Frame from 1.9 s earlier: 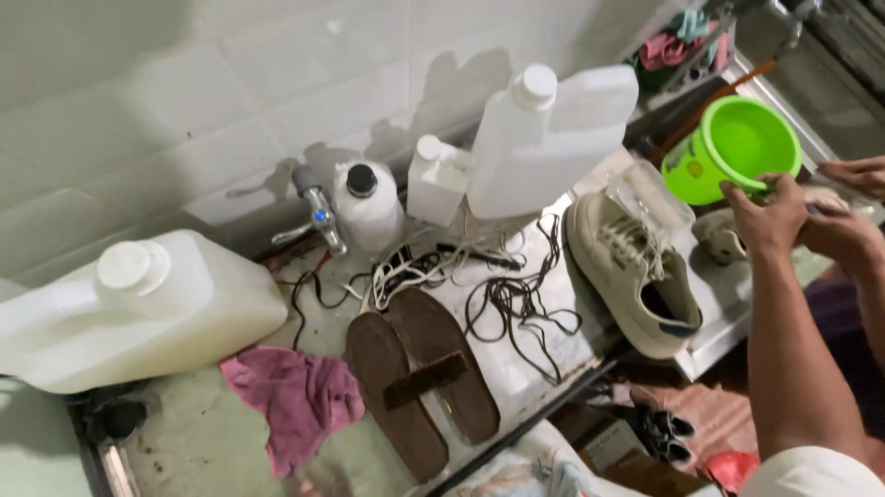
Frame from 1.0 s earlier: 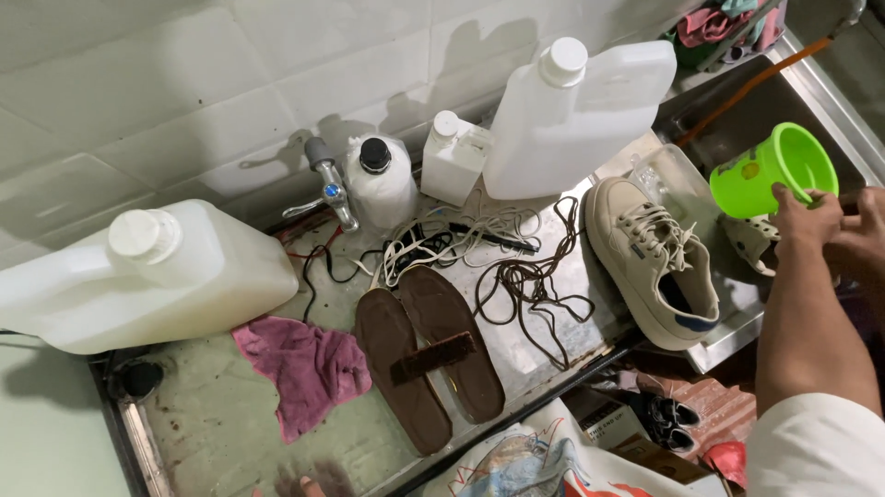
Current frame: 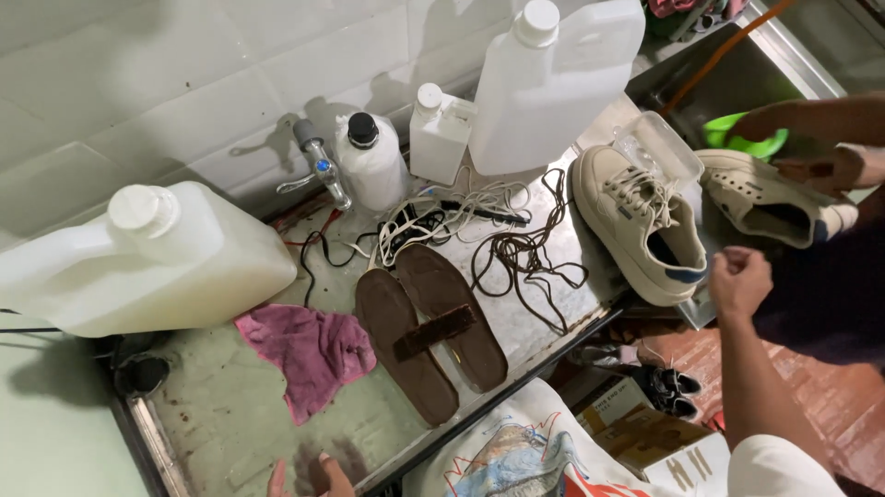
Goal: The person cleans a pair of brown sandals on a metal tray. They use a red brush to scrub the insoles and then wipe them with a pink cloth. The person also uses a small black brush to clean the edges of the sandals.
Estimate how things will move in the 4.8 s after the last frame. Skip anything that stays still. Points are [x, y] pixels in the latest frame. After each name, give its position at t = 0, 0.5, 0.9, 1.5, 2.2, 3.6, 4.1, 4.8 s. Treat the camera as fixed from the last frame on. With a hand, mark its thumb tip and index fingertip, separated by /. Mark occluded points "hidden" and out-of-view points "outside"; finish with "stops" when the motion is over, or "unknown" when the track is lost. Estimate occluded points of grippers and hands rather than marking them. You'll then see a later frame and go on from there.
left hand: [318, 457]/[282, 465] [328, 453]/[292, 459] [326, 454]/[300, 460] [328, 453]/[304, 457] [332, 455]/[308, 454] [324, 462]/[330, 463] [317, 485]/[329, 466] [337, 356]/[334, 342]
right hand: [724, 254]/[729, 250] [691, 302]/[695, 309] [677, 304]/[684, 314] [671, 305]/[686, 323] [674, 309]/[684, 325] [668, 325]/[685, 315] [460, 348]/[442, 305] [442, 363]/[443, 317]

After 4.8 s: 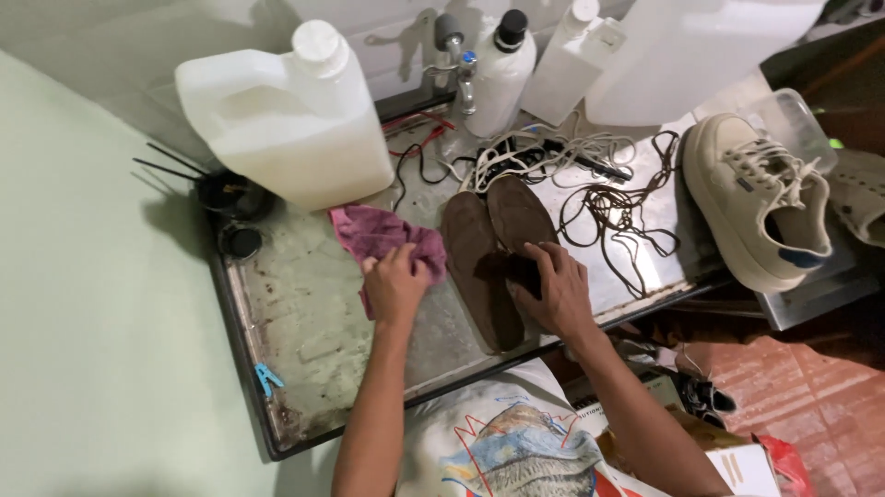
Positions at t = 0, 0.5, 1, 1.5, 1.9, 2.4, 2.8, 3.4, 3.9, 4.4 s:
small green bucket: outside outside outside outside outside outside outside outside [636, 222] [392, 261]
pink cloth: [391, 246] [540, 282] [735, 263] [692, 251] stops
red scrub brush with dark bristles: [512, 269] [512, 269] [512, 269] [518, 274] [536, 275] [542, 271] [546, 263] [553, 291] [567, 316] [564, 256]
left hand: [415, 263]/[415, 249] [569, 353]/[576, 331] [486, 348]/[482, 316] [497, 346]/[500, 317] [500, 351]/[502, 314] [502, 352]/[503, 310] [501, 352]/[501, 311] [565, 236]/[541, 227] [556, 232]/[552, 235] [330, 290]/[330, 302]
right hand: [516, 291]/[528, 246] [535, 293]/[535, 280] [778, 273]/[797, 246] [529, 296]/[544, 255] [537, 290]/[553, 265] [545, 286]/[558, 266] [553, 277]/[560, 259] [562, 289]/[553, 285] [572, 304]/[563, 306] [572, 251]/[565, 236]

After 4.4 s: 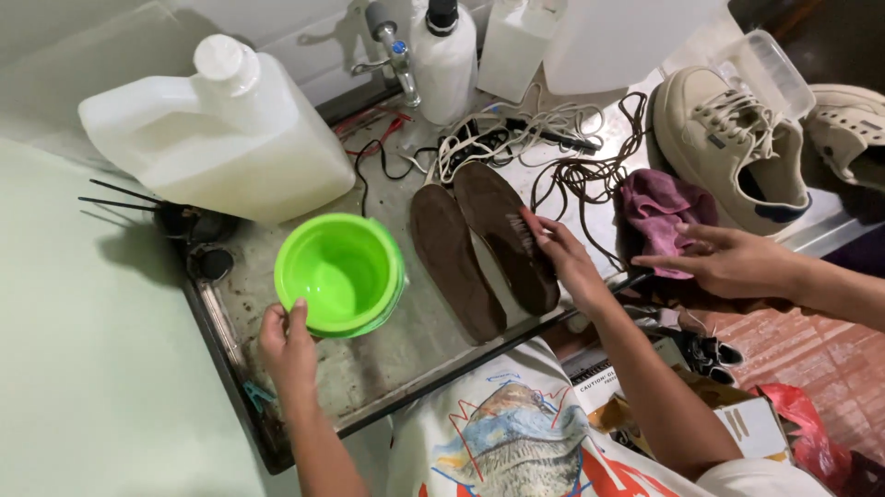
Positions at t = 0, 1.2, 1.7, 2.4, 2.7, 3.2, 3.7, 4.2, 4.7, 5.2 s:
red scrub brush with dark bristles: [532, 242] [441, 246] [447, 203] [424, 188] [418, 209] [419, 207] [426, 207] [420, 208] [432, 212] [450, 247]
left hand: [299, 304]/[302, 315] [500, 350]/[486, 328] [496, 348]/[486, 326] [489, 342]/[485, 327] [489, 339]/[485, 328] [489, 342]/[486, 330] [489, 341]/[487, 328] [488, 340]/[489, 328] [489, 323]/[489, 316] [482, 324]/[477, 316]
right hand: [537, 237]/[532, 220] [455, 266]/[455, 249] [466, 220]/[460, 201] [444, 209]/[440, 194] [436, 230]/[442, 223] [438, 226]/[444, 216] [451, 221]/[451, 208] [446, 225]/[449, 211] [455, 224]/[462, 217] [461, 269]/[458, 247]

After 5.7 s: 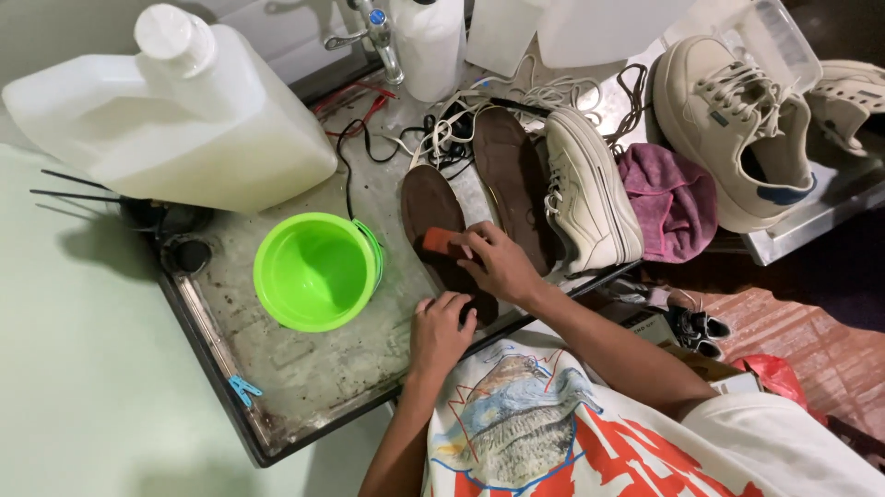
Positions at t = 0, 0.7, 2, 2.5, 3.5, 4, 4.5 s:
red scrub brush with dark bristles: [448, 243] [432, 172] [425, 167] [427, 184] [513, 191] [554, 174] [759, 45]
brown insole: [445, 247] [442, 245] [441, 244] [440, 246] [442, 242] [428, 224] [431, 226]
left hand: [475, 308]/[471, 299] [486, 317]/[477, 316] [485, 315]/[478, 314] [484, 316]/[475, 309] [496, 313]/[481, 293] [515, 291]/[507, 280] [461, 318]/[459, 321]
right hand: [461, 261]/[458, 243] [448, 191]/[438, 171] [443, 187]/[441, 167] [448, 207]/[438, 180] [523, 219]/[531, 197] [564, 193]/[578, 150] [782, 26]/[791, 24]

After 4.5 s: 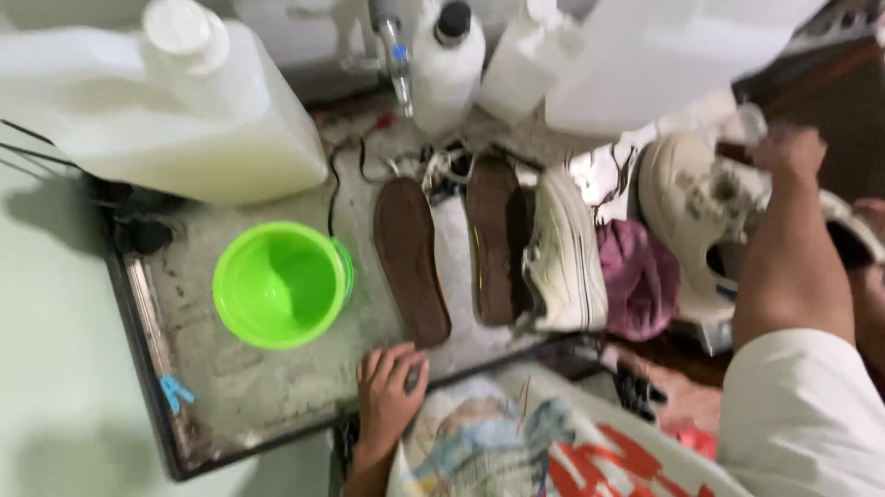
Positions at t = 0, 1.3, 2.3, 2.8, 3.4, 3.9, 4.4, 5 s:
red scrub brush with dark bristles: [740, 153] [437, 320] [429, 334] [429, 336] [427, 323] [436, 325] [437, 270] [437, 244]
left hand: [423, 360]/[421, 362] [435, 363]/[427, 352] [431, 364]/[423, 359] [427, 364]/[420, 356] [428, 362]/[420, 354] [431, 364]/[423, 352] [438, 366]/[425, 356] [440, 352]/[436, 357]
right hand: [762, 142]/[769, 142] [455, 341]/[439, 322] [452, 349]/[437, 339] [455, 348]/[441, 336] [448, 343]/[440, 334] [464, 320]/[443, 319] [465, 275]/[437, 266] [463, 271]/[455, 251]

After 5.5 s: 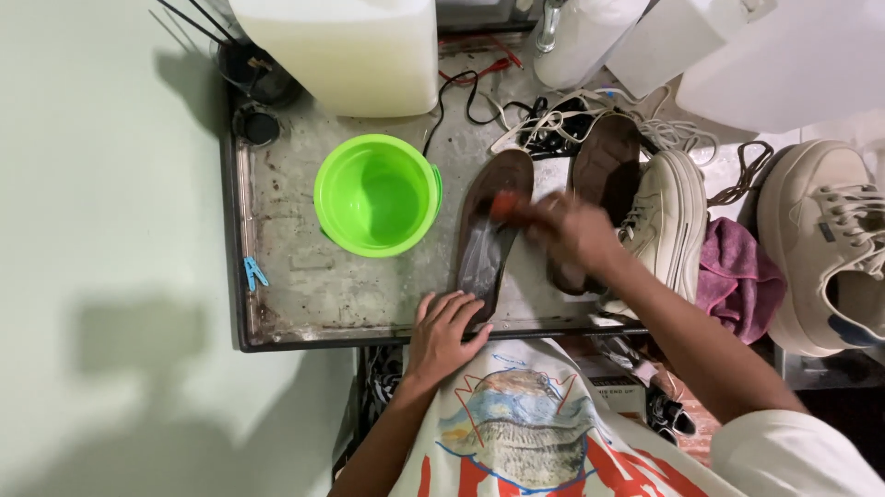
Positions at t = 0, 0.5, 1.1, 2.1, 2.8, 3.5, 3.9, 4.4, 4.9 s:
red scrub brush with dark bristles: [516, 210] [475, 263] [510, 156] [496, 247] [589, 191] [613, 177] [487, 230] [523, 215] [533, 211]
left hand: [489, 325]/[481, 305] [492, 320]/[485, 303] [494, 318]/[486, 304] [491, 314]/[484, 304] [489, 313]/[484, 303] [486, 315]/[484, 293] [487, 313]/[481, 293] [485, 313]/[484, 286] [492, 316]/[489, 308]
right hand: [530, 233]/[526, 209] [497, 270]/[473, 258] [519, 183]/[519, 165] [503, 273]/[500, 257] [609, 200]/[591, 180] [631, 190]/[611, 171] [492, 263]/[499, 245] [521, 248]/[534, 232] [532, 239]/[532, 204]

